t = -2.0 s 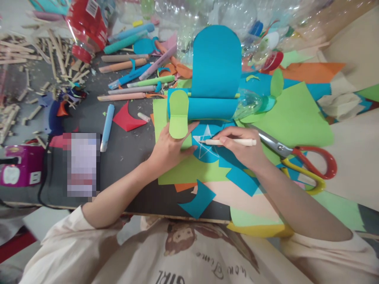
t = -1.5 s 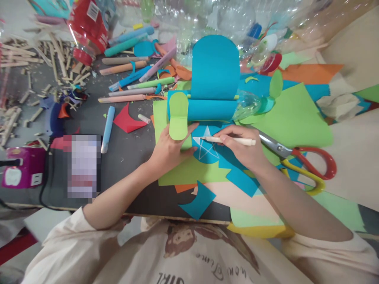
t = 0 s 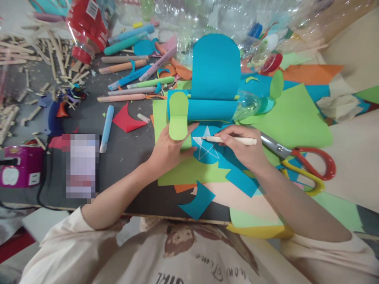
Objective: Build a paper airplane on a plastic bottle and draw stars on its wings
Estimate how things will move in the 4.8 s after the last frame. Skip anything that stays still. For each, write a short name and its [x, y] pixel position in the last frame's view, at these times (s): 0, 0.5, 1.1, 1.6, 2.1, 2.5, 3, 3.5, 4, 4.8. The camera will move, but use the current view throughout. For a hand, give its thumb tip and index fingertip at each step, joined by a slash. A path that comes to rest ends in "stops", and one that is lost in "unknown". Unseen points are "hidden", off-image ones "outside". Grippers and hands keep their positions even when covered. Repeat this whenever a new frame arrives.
white marker pen: [230, 140] [234, 139] [236, 139] [238, 143] [233, 152] [231, 154] [230, 158] [238, 154] [233, 154] [230, 161]
right hand: [219, 136]/[216, 142] [221, 135]/[217, 141] [223, 135]/[221, 142] [223, 138]/[219, 137] [216, 148]/[217, 148] [214, 151]/[215, 152] [214, 156]/[215, 159] [220, 148]/[220, 155] [214, 153]/[215, 154] [213, 159]/[216, 163]

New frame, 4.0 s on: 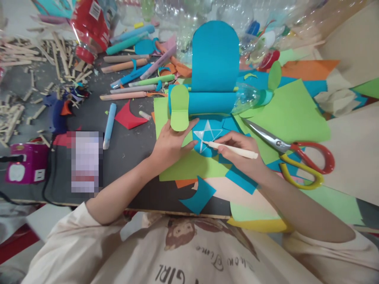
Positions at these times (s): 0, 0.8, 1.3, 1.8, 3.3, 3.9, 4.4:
right hand: [214, 148]/[215, 149] [214, 154]/[216, 158] [214, 147]/[216, 149] [213, 153]/[216, 157] [218, 150]/[220, 153] [216, 149]/[219, 153] [217, 146]/[221, 150]

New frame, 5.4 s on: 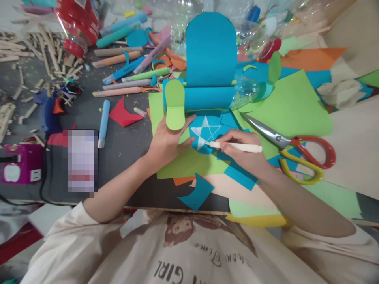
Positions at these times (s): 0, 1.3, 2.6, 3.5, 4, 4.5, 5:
white marker pen: [235, 147] [239, 130] [246, 126] [235, 136] stops
left hand: [193, 137]/[193, 117] [192, 137]/[193, 118] [189, 136]/[192, 118] [185, 134]/[192, 119] stops
right hand: [216, 143]/[220, 150] [212, 129]/[221, 139] [225, 117]/[219, 127] [210, 135]/[214, 142] [212, 135]/[216, 141] [214, 136]/[219, 143] [214, 138]/[219, 145]

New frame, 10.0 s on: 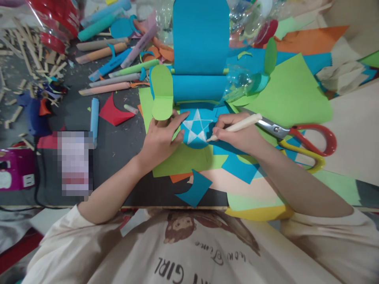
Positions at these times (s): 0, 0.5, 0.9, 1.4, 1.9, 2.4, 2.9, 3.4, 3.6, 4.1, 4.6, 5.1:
white marker pen: [235, 128] [235, 128] [236, 126] [237, 126] [239, 122] [227, 127] [225, 129] [226, 131] [228, 127] [226, 133] [228, 126] [226, 134]
left hand: [179, 130]/[186, 114] [180, 130]/[185, 114] [179, 130]/[186, 115] [179, 130]/[185, 114] [183, 132]/[187, 115] stops
right hand: [212, 130]/[222, 138] [212, 132]/[224, 139] [210, 128]/[223, 134] [214, 131]/[225, 138] [212, 119]/[215, 124] [206, 126]/[210, 130] [203, 130]/[211, 134] [205, 131]/[211, 136] [208, 125]/[212, 131] [206, 132]/[210, 138] [209, 124]/[213, 130] [205, 133]/[210, 140]

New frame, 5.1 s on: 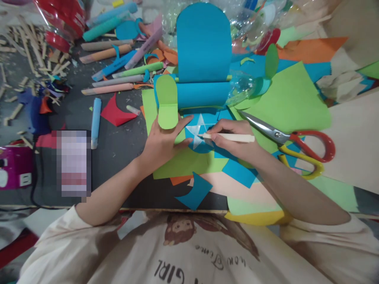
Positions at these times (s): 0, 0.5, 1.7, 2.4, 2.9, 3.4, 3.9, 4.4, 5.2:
white marker pen: [228, 137] [231, 132] [231, 134] [231, 129] [233, 128] [232, 129] [245, 125] [236, 124] [237, 124]
right hand: [207, 136]/[212, 143] [209, 128]/[214, 135] [211, 136]/[216, 141] [212, 124]/[215, 132] [215, 124]/[219, 133] [215, 124]/[218, 133] [224, 118]/[227, 127] [217, 120]/[221, 128] [218, 120]/[222, 128]

